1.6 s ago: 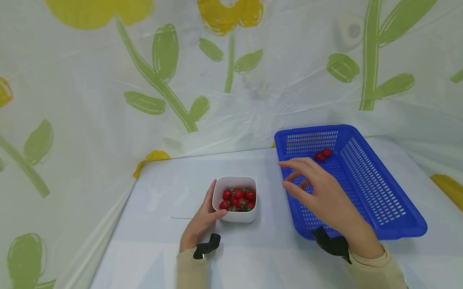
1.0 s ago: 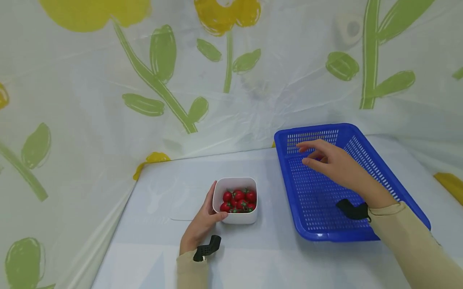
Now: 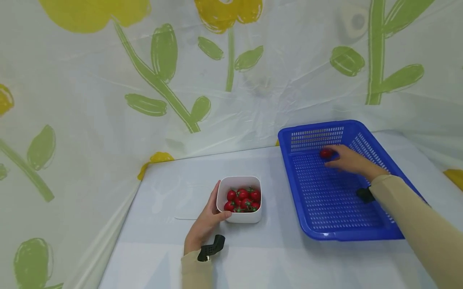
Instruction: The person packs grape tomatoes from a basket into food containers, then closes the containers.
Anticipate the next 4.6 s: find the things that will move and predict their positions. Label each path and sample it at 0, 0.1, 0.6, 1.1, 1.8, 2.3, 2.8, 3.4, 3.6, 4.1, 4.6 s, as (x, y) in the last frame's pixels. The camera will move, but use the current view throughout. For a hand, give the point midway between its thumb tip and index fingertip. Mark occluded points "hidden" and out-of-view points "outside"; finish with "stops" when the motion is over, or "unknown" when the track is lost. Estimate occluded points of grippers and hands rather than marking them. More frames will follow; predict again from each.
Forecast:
red grape tomato: (326, 154) (326, 154) (325, 158) (327, 162) (316, 156) (303, 157) (290, 160) (274, 171) (265, 176) (253, 180) (252, 182)
right hand: (324, 158) (324, 158) (321, 161) (323, 165) (313, 159) (298, 159) (286, 163) (269, 173) (260, 178) (248, 180) (246, 183)

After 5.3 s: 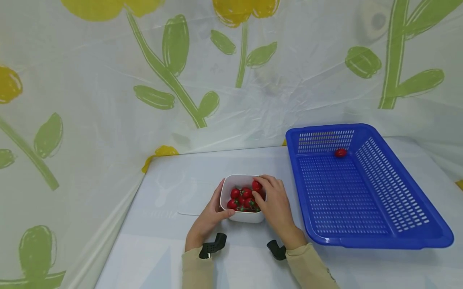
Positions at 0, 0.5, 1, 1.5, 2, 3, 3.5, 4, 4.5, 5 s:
right hand: (252, 186) (252, 188) (251, 184) (252, 183) (252, 187) (292, 168) (312, 167) (329, 158) (338, 156) (336, 157)

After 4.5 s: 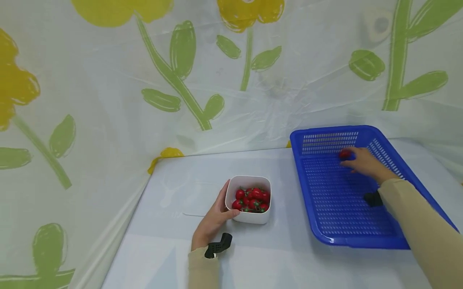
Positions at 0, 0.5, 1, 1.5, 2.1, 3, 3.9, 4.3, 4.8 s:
red grape tomato: (344, 154) (344, 155) (338, 161) (335, 159) (335, 151) (323, 150) (295, 162) (271, 175) (255, 184)
right hand: (343, 157) (340, 158) (335, 166) (331, 163) (332, 154) (316, 154) (289, 165) (266, 179) (251, 187)

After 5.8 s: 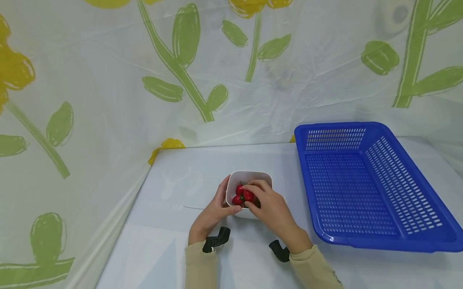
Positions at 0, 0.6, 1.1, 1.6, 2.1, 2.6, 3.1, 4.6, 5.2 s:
clear plastic container lid: (203, 192) (203, 192) (203, 192) (203, 192) (203, 192) (203, 192) (203, 192) (218, 176) (235, 173)
left hand: (234, 192) (234, 192) (234, 191) (226, 186) (195, 182) (186, 187) (187, 190) (191, 175) (213, 174)
right hand: (243, 198) (241, 198) (241, 198) (244, 193) (226, 205) (205, 222) (209, 213) (238, 177) (261, 174)

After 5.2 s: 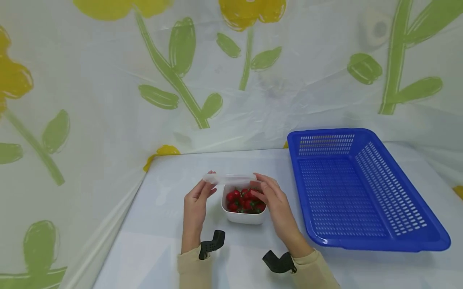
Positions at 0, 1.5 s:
clear plastic container lid: (231, 178) (245, 195)
left hand: (209, 180) (226, 184)
right hand: (257, 179) (252, 196)

